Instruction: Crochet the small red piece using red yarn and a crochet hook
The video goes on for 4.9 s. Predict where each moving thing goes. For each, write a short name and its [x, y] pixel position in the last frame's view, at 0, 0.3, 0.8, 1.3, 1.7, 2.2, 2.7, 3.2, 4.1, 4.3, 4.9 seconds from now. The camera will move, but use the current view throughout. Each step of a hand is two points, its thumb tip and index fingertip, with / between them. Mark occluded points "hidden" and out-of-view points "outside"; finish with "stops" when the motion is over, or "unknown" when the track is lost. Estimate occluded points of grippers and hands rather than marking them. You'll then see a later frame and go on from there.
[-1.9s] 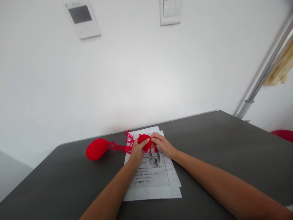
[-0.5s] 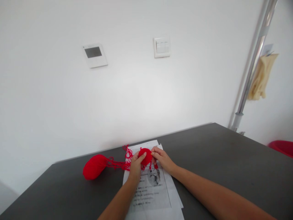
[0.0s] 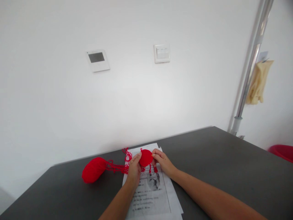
small red crocheted piece: [146, 158] [148, 155] [148, 155] [144, 160] [142, 162] [142, 163] [142, 162] stops
left hand: [143, 153]/[144, 155] [144, 154]/[143, 159] [139, 152]/[142, 156] [145, 155]/[144, 156] [146, 156]/[146, 159] [145, 157]/[145, 162] [148, 157]/[146, 159] [147, 157]/[146, 159] [148, 157]/[146, 157] stops
right hand: [152, 154]/[154, 158] [153, 151]/[154, 156] [151, 152]/[153, 157] [148, 158]/[150, 162] [148, 160]/[150, 165] [147, 161]/[149, 166] [148, 159]/[150, 164] [148, 159]/[149, 162] stops

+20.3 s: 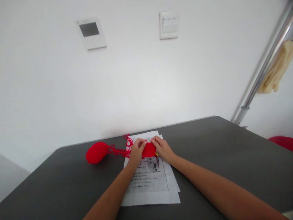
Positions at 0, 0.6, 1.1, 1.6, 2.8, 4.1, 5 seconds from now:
small red crocheted piece: [149, 150] [147, 151] [146, 149] [147, 150] [148, 151] [152, 145] [158, 137]
red-handled crochet hook: hidden [155, 145] [162, 136] [163, 141] [158, 147] [163, 141] [169, 138]
right hand: [153, 141]/[152, 145] [158, 147]/[155, 146] [156, 135]/[157, 135] [154, 137]/[153, 143] [149, 145]/[148, 145] [152, 140]/[152, 139] [160, 133]/[161, 133]

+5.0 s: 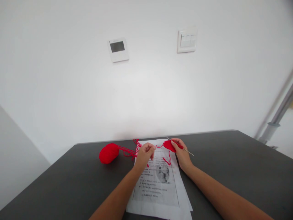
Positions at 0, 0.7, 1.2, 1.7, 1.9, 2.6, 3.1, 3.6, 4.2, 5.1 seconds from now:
small red crocheted piece: [169, 145] [168, 148] [168, 148] [168, 148] [168, 148] [162, 156] [161, 158] [160, 164] [162, 155] [157, 161]
red-handled crochet hook: [181, 147] [180, 148] [180, 148] [180, 148] [180, 148] [174, 153] [173, 154] [169, 160] [174, 155] [171, 161]
loose tangle of red yarn: [137, 151] [137, 153] [145, 159] [144, 154] [148, 159] [133, 153] stops
left hand: [156, 146]/[154, 151] [155, 152]/[156, 148] [143, 153]/[148, 148] [161, 158]/[168, 156] [148, 146]/[151, 144] [152, 146]/[153, 143] [156, 150]/[153, 145] [154, 144]/[155, 140] [155, 149]/[158, 150] [159, 157]/[161, 149]
right hand: [172, 141]/[172, 141] [170, 142]/[170, 142] [170, 142]/[170, 143] [170, 142]/[171, 143] [170, 142]/[171, 142] [163, 149]/[162, 148] [162, 150]/[161, 150] [159, 158]/[157, 157] [164, 149]/[163, 149] [160, 158]/[159, 157]

